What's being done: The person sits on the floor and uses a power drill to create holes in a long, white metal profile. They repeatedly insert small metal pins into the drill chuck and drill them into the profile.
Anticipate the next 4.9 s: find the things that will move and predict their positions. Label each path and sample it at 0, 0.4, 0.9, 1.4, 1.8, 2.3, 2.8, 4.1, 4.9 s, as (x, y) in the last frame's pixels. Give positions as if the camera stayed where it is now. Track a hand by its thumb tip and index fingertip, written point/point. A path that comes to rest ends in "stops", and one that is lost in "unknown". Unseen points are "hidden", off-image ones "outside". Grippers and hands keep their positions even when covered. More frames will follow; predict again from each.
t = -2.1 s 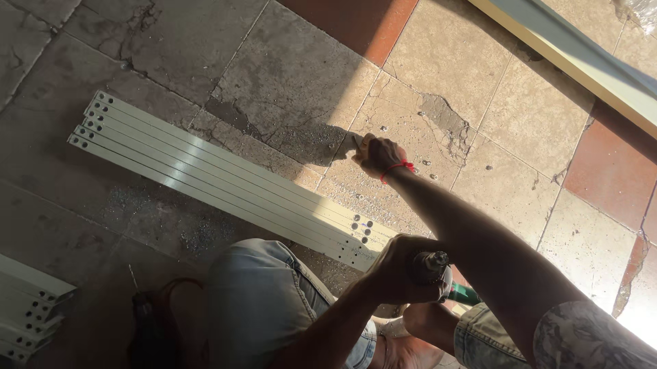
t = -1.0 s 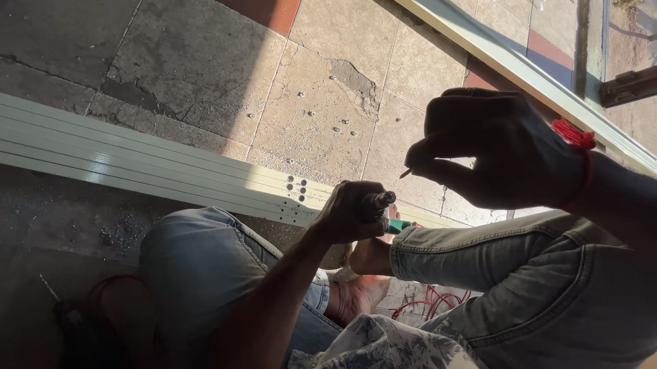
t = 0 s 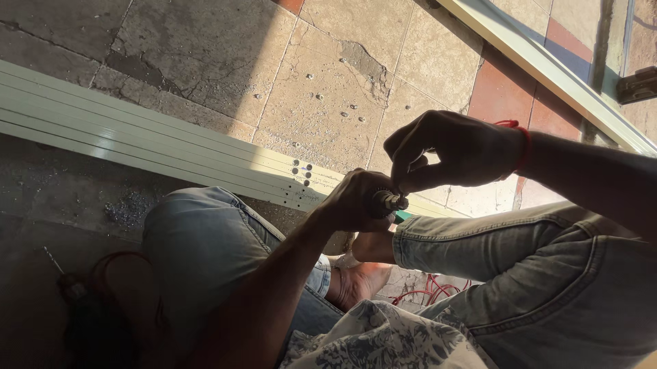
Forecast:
green power drill with hole-cutting bit: (384, 207) (384, 200) (386, 199) (385, 196) (385, 197) (384, 196) (386, 205) (384, 192) (386, 195)
thin metal nail: (400, 194) (411, 176) (407, 175) (397, 168) hidden hidden hidden (393, 144) (379, 145)
left hand: (391, 221)/(396, 199) (389, 214)/(387, 197) (388, 213)/(388, 198) (388, 209)/(386, 193) (389, 209)/(384, 192) (386, 212)/(389, 189) (388, 222)/(391, 203) (386, 204)/(388, 185) (388, 208)/(381, 192)
right hand: (397, 192)/(400, 192) (414, 171)/(423, 167) (412, 169)/(419, 166) (401, 171)/(404, 167) (414, 180)/(410, 175) (399, 174)/(402, 174) (405, 189)/(400, 191) (403, 174)/(404, 161) (405, 176)/(387, 165)

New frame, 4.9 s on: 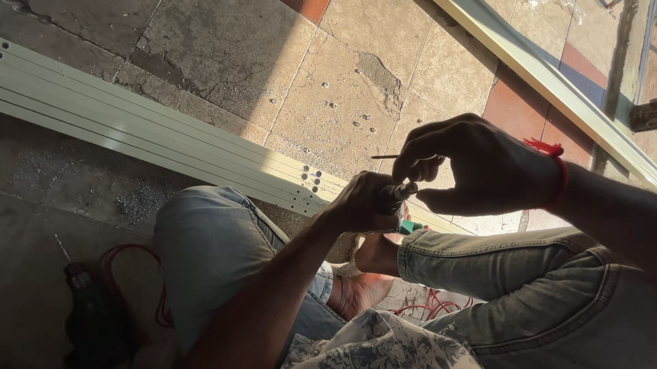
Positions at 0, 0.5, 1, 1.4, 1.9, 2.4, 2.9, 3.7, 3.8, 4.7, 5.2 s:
thin metal nail: (392, 157) (388, 170) (404, 154) (410, 150) (409, 148) (402, 160) (395, 169) (399, 150) (398, 154) stops
left hand: (394, 220)/(389, 203) (397, 222)/(396, 202) (398, 220)/(396, 206) (395, 219)/(390, 203) (397, 220)/(393, 202) (397, 224)/(397, 203) (397, 225)/(404, 201) (394, 220)/(399, 192) (394, 221)/(400, 192) (396, 222)/(397, 200) (395, 224)/(397, 200)
right hand: (416, 189)/(398, 177) (423, 196)/(405, 193) (419, 198)/(411, 176) (410, 193)/(421, 174) (424, 179)/(419, 172) (422, 187)/(422, 182) (423, 189)/(424, 185) (416, 181)/(416, 173) stops

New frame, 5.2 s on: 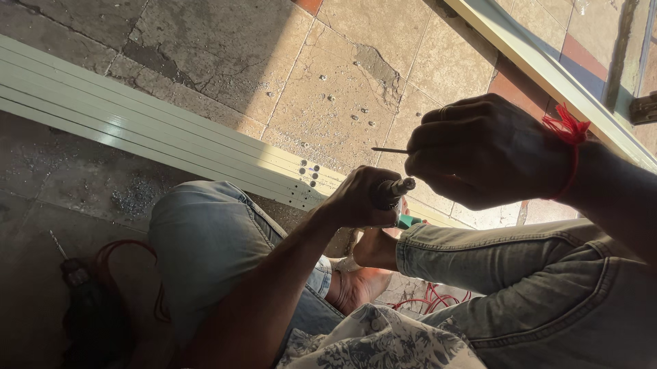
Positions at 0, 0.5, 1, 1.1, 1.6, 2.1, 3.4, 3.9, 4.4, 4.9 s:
thin metal nail: (395, 151) (397, 152) (401, 147) (401, 147) (399, 156) (427, 114) (421, 182) (424, 170) (427, 158) (416, 179)
right hand: (418, 176)/(416, 170) (412, 180)/(431, 179) (421, 181)/(425, 175) (419, 181)/(424, 178) (423, 179)/(429, 180) (441, 161)/(442, 158) (427, 176)/(425, 172) (434, 132)/(422, 139) (430, 148)/(426, 148) (429, 172)/(417, 171)

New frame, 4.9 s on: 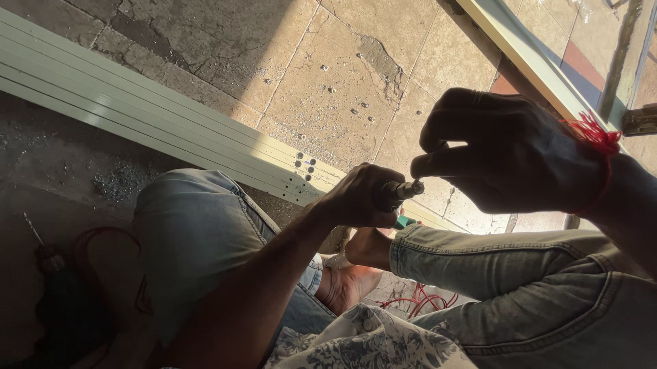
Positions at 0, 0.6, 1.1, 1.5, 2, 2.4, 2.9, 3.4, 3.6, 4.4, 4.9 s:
green power drill with hole-cutting bit: (390, 202) (391, 205) (384, 199) (383, 196) (384, 199) (385, 195) stops
thin metal nail: (417, 179) (417, 187) (400, 171) (403, 139) (414, 145) (414, 137) (405, 144) (408, 131) (408, 136) (407, 129) (406, 128)
left hand: (393, 220)/(398, 199) (391, 223)/(401, 201) (386, 215)/(391, 195) (384, 208)/(394, 182) (388, 214)/(392, 191) (387, 208)/(390, 189) (386, 206)/(386, 189) (387, 204)/(388, 187) (389, 207)/(390, 188) (392, 197)/(394, 177) (394, 201)/(394, 182)
right hand: (430, 173)/(418, 171) (413, 183)/(407, 184) (412, 166)/(398, 163) (414, 183)/(408, 163) (417, 186)/(410, 174) (412, 174)/(409, 160) (414, 169)/(412, 163) (402, 173)/(428, 167) (400, 168)/(427, 169) (408, 150)/(431, 151) (408, 158)/(435, 151)

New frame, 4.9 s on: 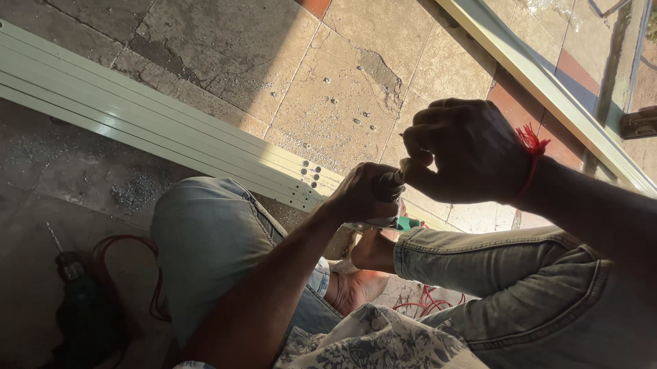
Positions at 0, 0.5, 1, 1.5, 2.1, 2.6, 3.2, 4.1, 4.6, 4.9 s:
green power drill with hole-cutting bit: (386, 199) (383, 197) (377, 197) (375, 197) (379, 197) (373, 192) stops
thin metal nail: (403, 135) (413, 111) (410, 152) (419, 97) (416, 153) (403, 144) (392, 133) (392, 131) (384, 130) (395, 123)
left hand: (396, 206)/(395, 189) (390, 203)/(392, 188) (386, 202)/(390, 186) (385, 202)/(389, 187) (387, 204)/(393, 186) (388, 191)/(386, 177) (383, 184)/(378, 175) stops
right hand: (407, 163)/(432, 156) (435, 130)/(422, 117) (424, 152)/(422, 147) (427, 103)/(409, 95) (425, 146)/(430, 147) (417, 150)/(417, 144) (406, 145)/(398, 144) (406, 138)/(395, 139) (401, 135)/(391, 134) (406, 126)/(400, 135)

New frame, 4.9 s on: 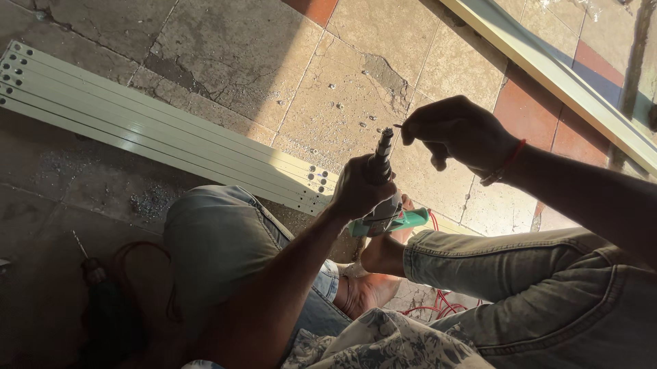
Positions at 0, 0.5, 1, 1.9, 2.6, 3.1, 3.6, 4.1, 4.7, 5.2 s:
green power drill with hole-cutting bit: (381, 196) (386, 199) (389, 199) (402, 201) (428, 116) (413, 179) (403, 182) (393, 188) (367, 180) (385, 161)
thin metal nail: (400, 126) (402, 112) (429, 63) (302, 99) stops
left hand: (393, 186)/(388, 176) (398, 196)/(395, 182) (401, 201)/(400, 186) (405, 203)/(416, 179) (361, 131)/(383, 126) (373, 164)/(396, 163) (357, 172)/(387, 171) (353, 177)/(382, 173) (326, 179)/(359, 163) (342, 162)/(377, 161)
right hand: (412, 128)/(406, 137) (404, 140)/(399, 135) (419, 102)/(414, 98) (375, 138)/(362, 126) (492, 158)/(494, 102) (456, 212)/(424, 149) (428, 215)/(395, 156) (414, 221)/(385, 164) (380, 206)/(353, 160) (410, 186)/(377, 133)

